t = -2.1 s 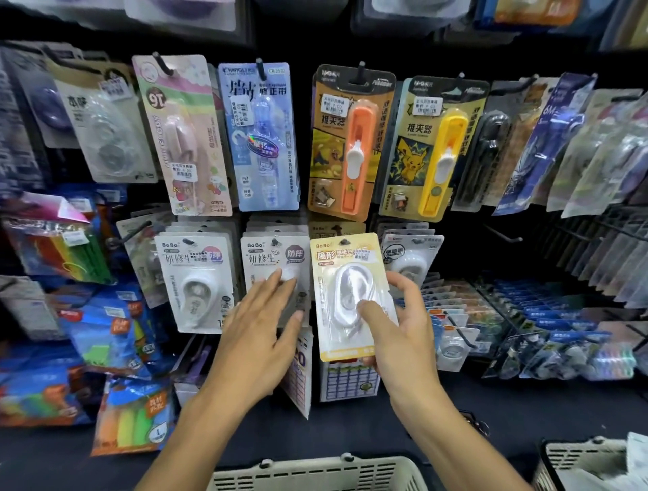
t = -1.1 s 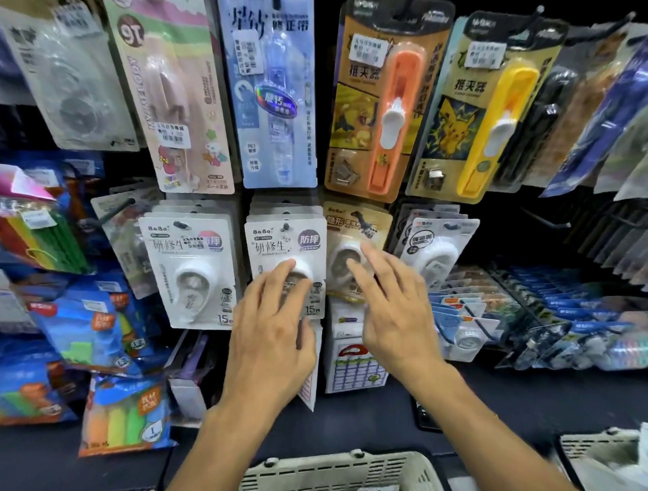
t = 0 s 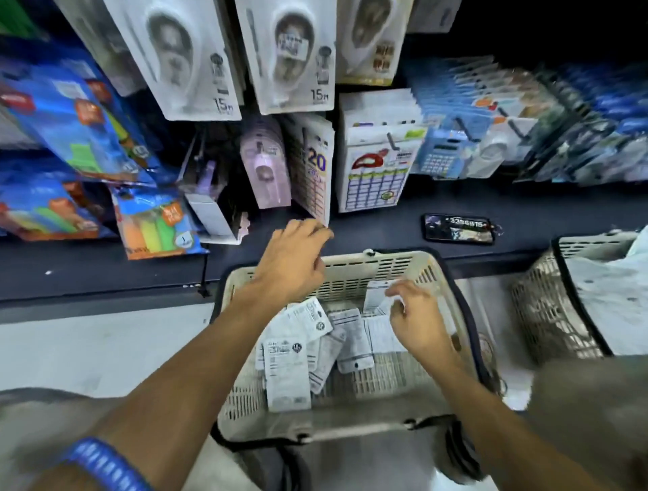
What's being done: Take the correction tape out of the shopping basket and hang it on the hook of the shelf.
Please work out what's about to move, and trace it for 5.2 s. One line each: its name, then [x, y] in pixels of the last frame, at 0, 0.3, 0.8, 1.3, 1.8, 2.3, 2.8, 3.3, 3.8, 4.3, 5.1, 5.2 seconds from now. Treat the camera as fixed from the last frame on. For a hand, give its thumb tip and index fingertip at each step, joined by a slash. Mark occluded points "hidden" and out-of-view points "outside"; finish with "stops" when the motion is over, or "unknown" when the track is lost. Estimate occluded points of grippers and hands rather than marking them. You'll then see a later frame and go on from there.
yellow correction tape pack: [304, 320] [304, 320] [334, 303] [319, 281] [335, 254] [315, 263] [308, 280] [305, 279] [305, 284] [303, 281] hidden hidden
yellow correction tape pack: [287, 373] [287, 373] [319, 369] [332, 300] [323, 301] [324, 321] [315, 326] [306, 331] hidden hidden hidden hidden
white correction tape pack: hidden hidden hidden hidden hidden hidden hidden [337, 314] [337, 314] [334, 302] [364, 300] [360, 304]
white correction tape pack: [326, 359] [326, 359] hidden hidden hidden hidden [326, 322] [321, 336] [308, 332] [308, 328] hidden hidden
left hand: [316, 261]/[329, 232] [320, 319]/[333, 304] [309, 350]/[307, 340] [311, 325]/[307, 322] [335, 306]/[336, 316] [320, 314]/[314, 302] [308, 330]/[295, 323] [330, 324]/[305, 326] [319, 338]/[288, 320] [319, 331]/[291, 320] [372, 314]/[338, 318] [363, 320]/[323, 318]
right hand: [398, 307]/[386, 297] [386, 364]/[379, 356] [318, 368]/[318, 367] [332, 318]/[339, 315] [343, 298]/[336, 301] [321, 316]/[322, 320] [329, 343]/[329, 336] [332, 331]/[336, 310] [341, 337]/[345, 340] [329, 342]/[336, 344] [354, 331]/[348, 310] [360, 329]/[350, 317]

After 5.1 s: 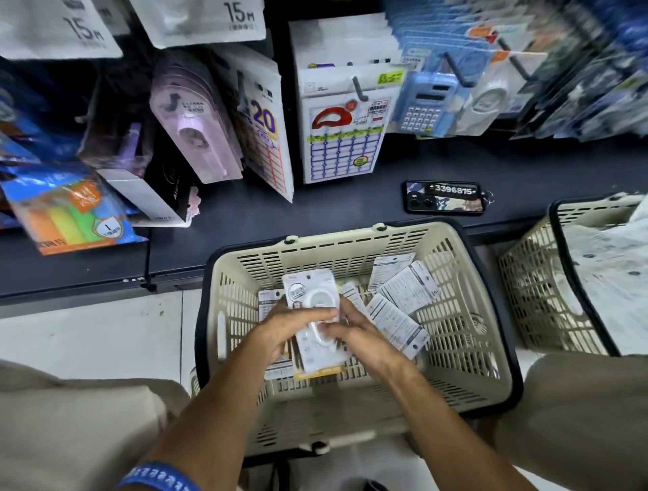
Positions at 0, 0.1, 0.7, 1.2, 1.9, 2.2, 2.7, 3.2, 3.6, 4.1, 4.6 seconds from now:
white correction tape pack: [314, 319] [314, 315] [309, 295] hidden hidden hidden hidden hidden hidden hidden hidden
white correction tape pack: [352, 299] [352, 299] [348, 308] [400, 229] outside outside outside outside stops
left hand: [343, 306]/[308, 307] [334, 312]/[292, 307] [324, 316]/[290, 300] [362, 259]/[337, 233] unknown
right hand: [323, 325]/[316, 302] [331, 321]/[320, 306] [355, 309]/[357, 282] [426, 221]/[372, 190] outside outside outside outside outside outside outside

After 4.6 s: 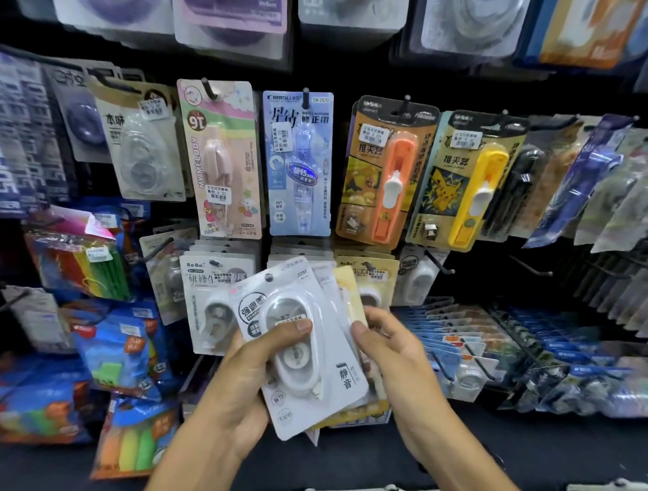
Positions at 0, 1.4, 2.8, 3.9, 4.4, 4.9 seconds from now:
yellow correction tape pack: [354, 319] [339, 282] stops
white correction tape pack: [298, 346] [326, 339] [460, 327] hidden hidden hidden
white correction tape pack: [334, 309] [353, 410] hidden hidden hidden hidden
left hand: [317, 343]/[313, 310] [356, 335]/[339, 306] [372, 328]/[371, 278] outside outside outside
right hand: [351, 326]/[343, 320] [362, 365]/[371, 325] [477, 327]/[487, 311] outside outside outside

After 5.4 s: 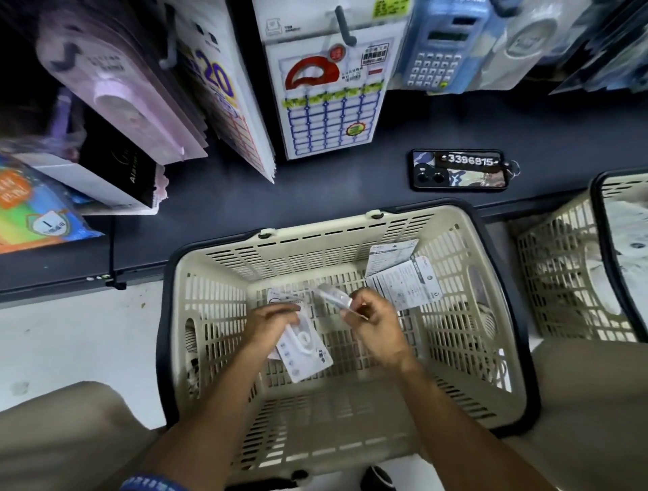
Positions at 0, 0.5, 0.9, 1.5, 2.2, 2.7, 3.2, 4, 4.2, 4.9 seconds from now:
white correction tape pack: [301, 344] [315, 375] [317, 372] [322, 363] [345, 362] [421, 357] hidden hidden hidden hidden
white correction tape pack: [337, 300] [306, 334] [310, 330] hidden hidden [477, 352] hidden hidden hidden hidden
white correction tape pack: [407, 283] [404, 285] [383, 289] [321, 307] [347, 304] [475, 160] hidden hidden hidden hidden
white correction tape pack: [390, 256] [390, 256] [390, 256] [390, 256] [373, 308] [619, 166] hidden hidden hidden hidden
left hand: [296, 312]/[300, 305] [330, 326]/[305, 318] [332, 319]/[311, 316] [331, 302]/[322, 305] [358, 299]/[350, 304] [540, 167]/[477, 139] unknown
right hand: [341, 318]/[343, 314] [389, 307]/[395, 312] [393, 309]/[375, 281] [356, 313]/[333, 286] [368, 293]/[367, 293] [574, 66]/[644, 57] unknown

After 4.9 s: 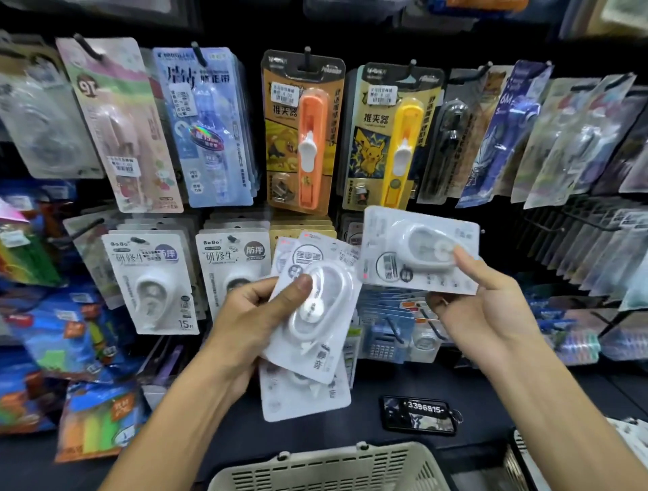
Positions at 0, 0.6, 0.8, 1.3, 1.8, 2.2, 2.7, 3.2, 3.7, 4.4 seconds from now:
white correction tape pack: [304, 390] [298, 376] [298, 376] [326, 388] [299, 265] [304, 257] [297, 287] [357, 278] [381, 275] [366, 260]
white correction tape pack: [312, 307] [302, 296] [301, 294] [325, 306] [391, 283] [376, 260] hidden hidden hidden hidden
white correction tape pack: [419, 250] [406, 279] [387, 279] [377, 259] hidden hidden hidden hidden hidden hidden
white correction tape pack: hidden hidden hidden hidden [319, 336] [325, 323] [391, 282] [395, 248] hidden hidden
left hand: [325, 293]/[320, 294] [305, 278]/[303, 283] [306, 275]/[302, 283] [337, 298]/[334, 292] [316, 303]/[311, 267] [328, 295]/[302, 248] [308, 288]/[295, 251] [339, 289]/[334, 242] [325, 300]/[321, 240] [320, 303]/[317, 244]
right hand: [445, 254]/[433, 240] [408, 290]/[406, 303] [394, 298]/[387, 319] [344, 314]/[351, 293] [409, 286]/[412, 277] [344, 323]/[347, 306] [400, 284]/[414, 277] [359, 296]/[377, 281] [397, 289]/[402, 281] [380, 311]/[370, 270]

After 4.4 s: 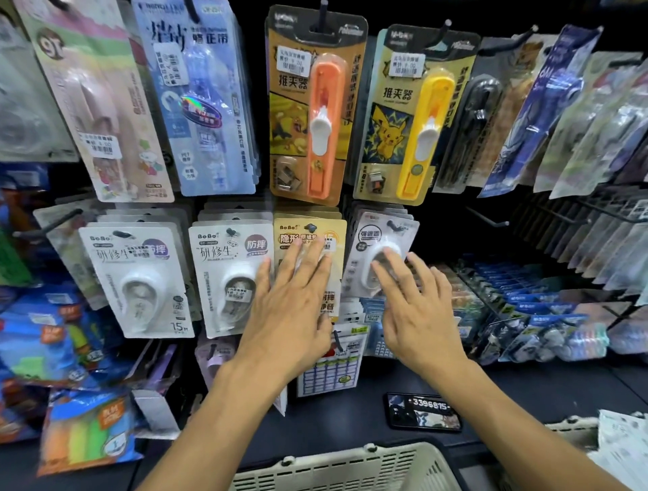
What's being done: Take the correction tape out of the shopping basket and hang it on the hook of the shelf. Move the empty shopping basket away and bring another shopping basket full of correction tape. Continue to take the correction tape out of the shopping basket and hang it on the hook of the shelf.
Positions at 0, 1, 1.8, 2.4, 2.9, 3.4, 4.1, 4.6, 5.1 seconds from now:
beige shopping basket: [344, 471] outside outside hidden hidden hidden hidden hidden hidden
beige shopping basket: [597, 454] [597, 454] [597, 454] outside outside outside outside stops
bunch of white correction tape packs: hidden hidden hidden hidden hidden outside outside outside [467, 424]
left hand: [330, 303]/[326, 238] outside/[326, 432] outside outside outside outside outside/[436, 482] [424, 479]/[439, 475] [448, 340]/[434, 339]
right hand: [393, 310]/[382, 265] outside outside outside outside outside outside outside/[475, 450] [516, 462]/[464, 386]

